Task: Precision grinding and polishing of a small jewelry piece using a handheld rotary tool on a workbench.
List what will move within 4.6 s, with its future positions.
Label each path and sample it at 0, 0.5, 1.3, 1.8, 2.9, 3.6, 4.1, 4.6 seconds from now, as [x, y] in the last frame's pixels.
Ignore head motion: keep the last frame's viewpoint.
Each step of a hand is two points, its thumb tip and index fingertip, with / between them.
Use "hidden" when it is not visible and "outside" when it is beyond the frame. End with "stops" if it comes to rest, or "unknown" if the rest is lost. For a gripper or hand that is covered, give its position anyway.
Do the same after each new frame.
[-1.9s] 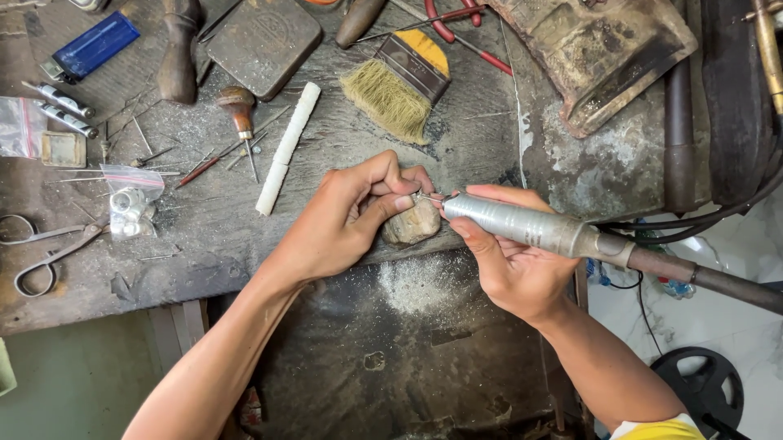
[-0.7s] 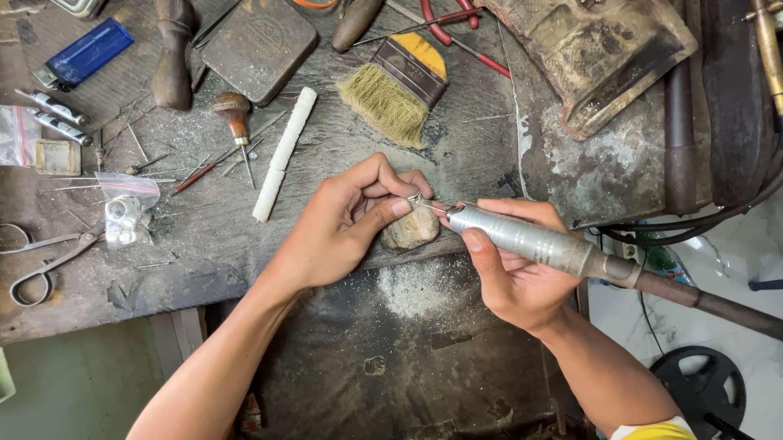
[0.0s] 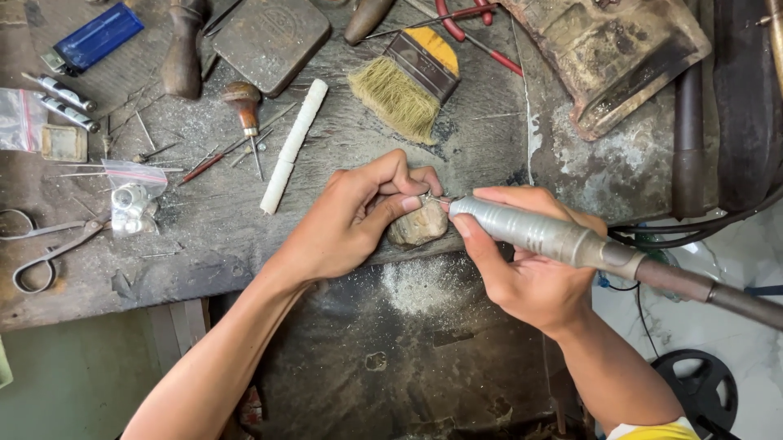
silver rotary tool handpiece: [541, 233] [543, 227] [567, 212] [559, 215] [546, 228] [568, 217] [559, 228] [553, 232]
small silver ring: [425, 196] [426, 196] [425, 190] [398, 180] [398, 180] [425, 192] stops
white stick: [294, 147] [294, 147] [294, 147] [294, 147] [344, 152] [333, 155] stops
left hand: [416, 196]/[397, 202] [419, 196]/[396, 201] [416, 195]/[411, 201] [368, 174]/[367, 163] [359, 170]/[351, 147] [416, 191]/[432, 180] [421, 196]/[404, 203] [419, 195]/[400, 204]
right hand: [459, 217]/[481, 192] [457, 217]/[478, 193] [505, 206]/[518, 171] [498, 207]/[510, 174] [489, 221]/[498, 193] [506, 216]/[515, 191] [493, 221]/[513, 198] [484, 222]/[510, 198]

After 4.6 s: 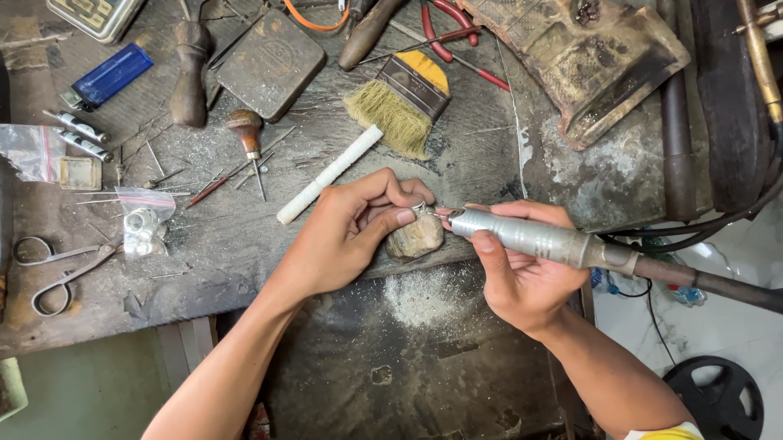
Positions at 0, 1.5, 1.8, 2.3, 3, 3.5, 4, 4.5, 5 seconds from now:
right hand: [476, 234]/[500, 209] [451, 229]/[468, 205] [453, 235]/[473, 204] [464, 234]/[482, 209] [453, 232]/[472, 205] [451, 230]/[466, 202] [453, 229]/[467, 203] [459, 234]/[476, 208] [455, 234]/[472, 209]

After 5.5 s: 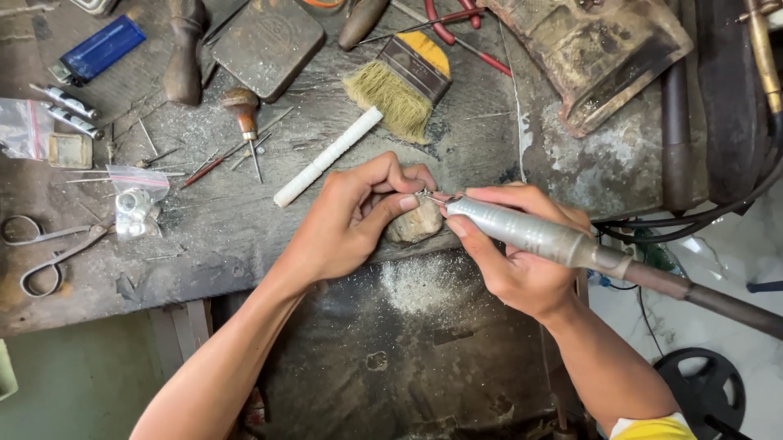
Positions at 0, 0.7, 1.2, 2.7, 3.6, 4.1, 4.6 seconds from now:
silver rotary tool handpiece: [535, 236] [561, 228] [558, 227] [556, 200] [534, 221] [522, 223] [577, 201]
small silver ring: [422, 194] [412, 176] [409, 172] [401, 171] [387, 171] [387, 171] [401, 178]
white stick: [328, 156] [328, 156] [328, 156] [328, 156] [373, 171] [394, 188] [327, 168]
left hand: [415, 194]/[395, 202] [411, 183]/[426, 165] [402, 173]/[411, 158] [396, 185]/[396, 147] [379, 181]/[372, 159] [396, 197]/[387, 186] [398, 186]/[416, 160]
right hand: [456, 220]/[473, 192] [494, 216]/[513, 185] [494, 217]/[510, 189] [517, 197]/[523, 167] [484, 221]/[492, 193] [478, 221]/[483, 191] [543, 198]/[570, 164]

